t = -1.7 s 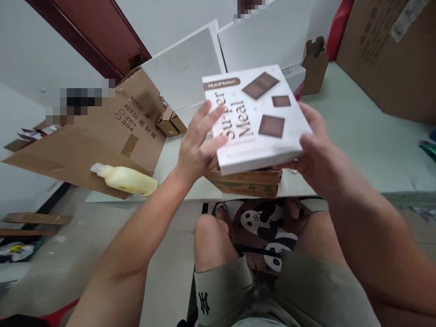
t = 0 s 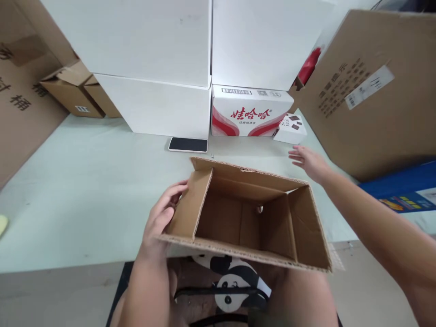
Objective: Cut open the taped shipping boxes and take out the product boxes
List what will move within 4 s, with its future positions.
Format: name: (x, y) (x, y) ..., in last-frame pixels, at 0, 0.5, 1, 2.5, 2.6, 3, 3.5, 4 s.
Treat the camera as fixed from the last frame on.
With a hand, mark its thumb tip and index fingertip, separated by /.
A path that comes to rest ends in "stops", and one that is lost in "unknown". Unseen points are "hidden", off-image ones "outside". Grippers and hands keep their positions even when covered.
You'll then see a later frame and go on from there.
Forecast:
open brown shipping box with green print: (245, 218) (258, 204) (283, 175) (312, 119) (306, 121) stops
left hand: (173, 205)/(188, 190) (178, 212)/(189, 193) (166, 188)/(178, 186) (186, 179)/(197, 185) (186, 179)/(197, 186) (180, 183)/(191, 190) (166, 186)/(174, 194) (171, 184)/(178, 194)
right hand: (297, 148)/(291, 149) (316, 218)/(308, 214) (347, 217)/(337, 211) (337, 127)/(311, 134) (322, 125)/(296, 134) (211, 158)/(209, 149) (190, 158)/(191, 140) (196, 145)/(199, 144)

